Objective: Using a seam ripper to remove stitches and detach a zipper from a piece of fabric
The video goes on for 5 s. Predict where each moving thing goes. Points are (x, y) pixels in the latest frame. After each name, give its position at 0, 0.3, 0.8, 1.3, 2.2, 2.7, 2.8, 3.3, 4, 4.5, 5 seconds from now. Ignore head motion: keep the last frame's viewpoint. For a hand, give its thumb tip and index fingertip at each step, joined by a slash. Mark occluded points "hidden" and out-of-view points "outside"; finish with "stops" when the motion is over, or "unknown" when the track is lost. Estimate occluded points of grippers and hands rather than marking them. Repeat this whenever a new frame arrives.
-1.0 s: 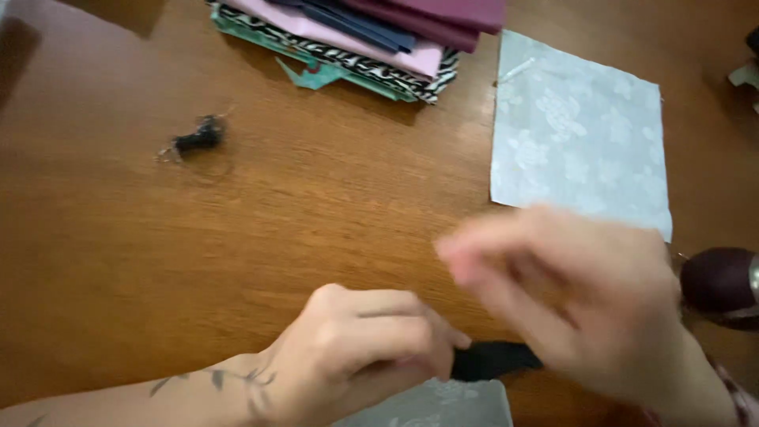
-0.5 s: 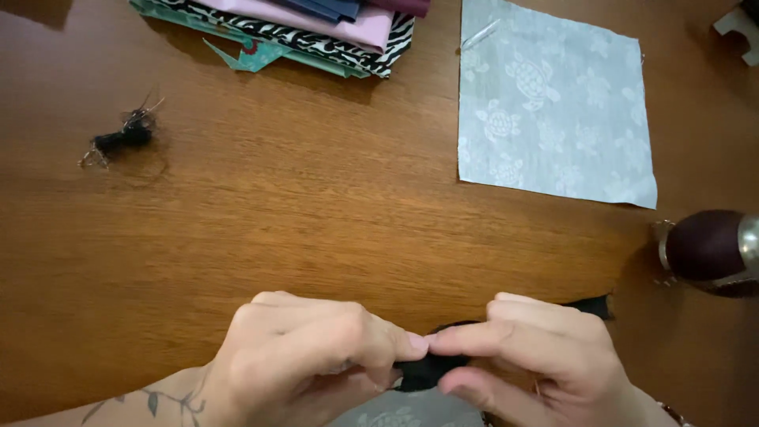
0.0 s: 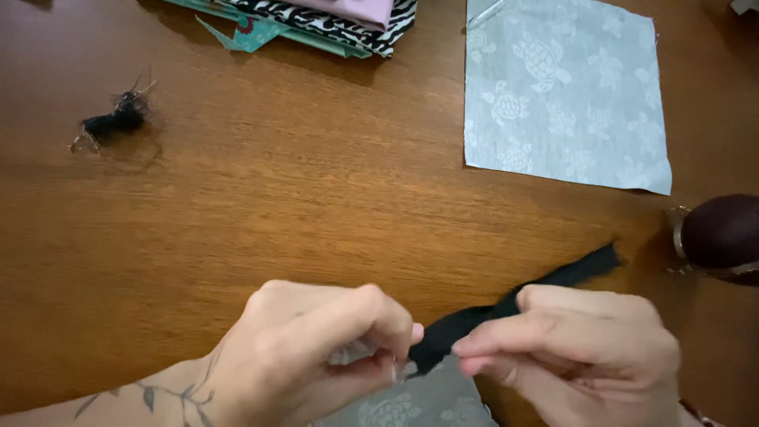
black zipper strip: (465, 324) (461, 334) (412, 219) (360, 175) (416, 259) hidden hidden hidden hidden hidden hidden
grey turtle-print fabric with zipper seam: (415, 403) (416, 400) (376, 383) (370, 393) (343, 425) (415, 400) (439, 393) (489, 360) (496, 307) (502, 298) (505, 297)
green seam ripper: hidden hidden (487, 357) (476, 231) (186, 53) (592, 413) outside (589, 324) (579, 285) (547, 274) (536, 286)
left hand: (410, 347)/(384, 357) (414, 354)/(428, 341) (377, 310)/(353, 338) (401, 327)/(415, 310) (412, 341)/(423, 318) (434, 303)/(422, 312) (481, 297)/(467, 314) (515, 285)/(506, 300) (484, 308)/(478, 285) (497, 308)/(469, 272) (499, 314)/(460, 275)
right hand: (455, 357)/(458, 346) (466, 333)/(468, 360) (445, 354)/(448, 377) (379, 236)/(376, 249) (120, 60)/(68, 38) outside outside (515, 326)/(535, 342) (579, 289)/(540, 295) (525, 278)/(526, 278) (526, 275)/(519, 293)

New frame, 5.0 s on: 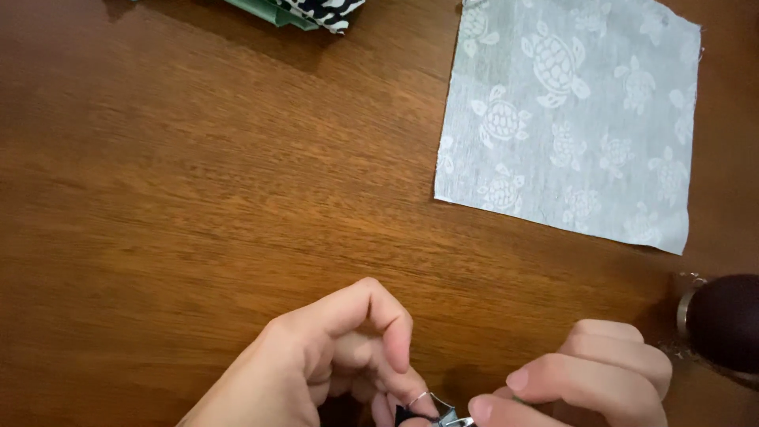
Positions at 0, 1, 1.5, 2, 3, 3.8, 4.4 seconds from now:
grey turtle-print fabric with zipper seam: (445, 420) outside outside (449, 426) outside outside outside
green seam ripper: (489, 412) (512, 385) hidden hidden hidden hidden hidden
left hand: outside/(392, 371) (432, 426)/(376, 380) (434, 424)/(373, 376) (436, 418)/(378, 361) (438, 414)/(363, 365) outside/(363, 371) outside/(362, 372)
right hand: (478, 395)/(466, 415) (449, 401)/(432, 407) (486, 399)/(461, 398) outside/(476, 397) (453, 407)/(460, 400) (461, 420)/(455, 398) (481, 409)/(478, 392)

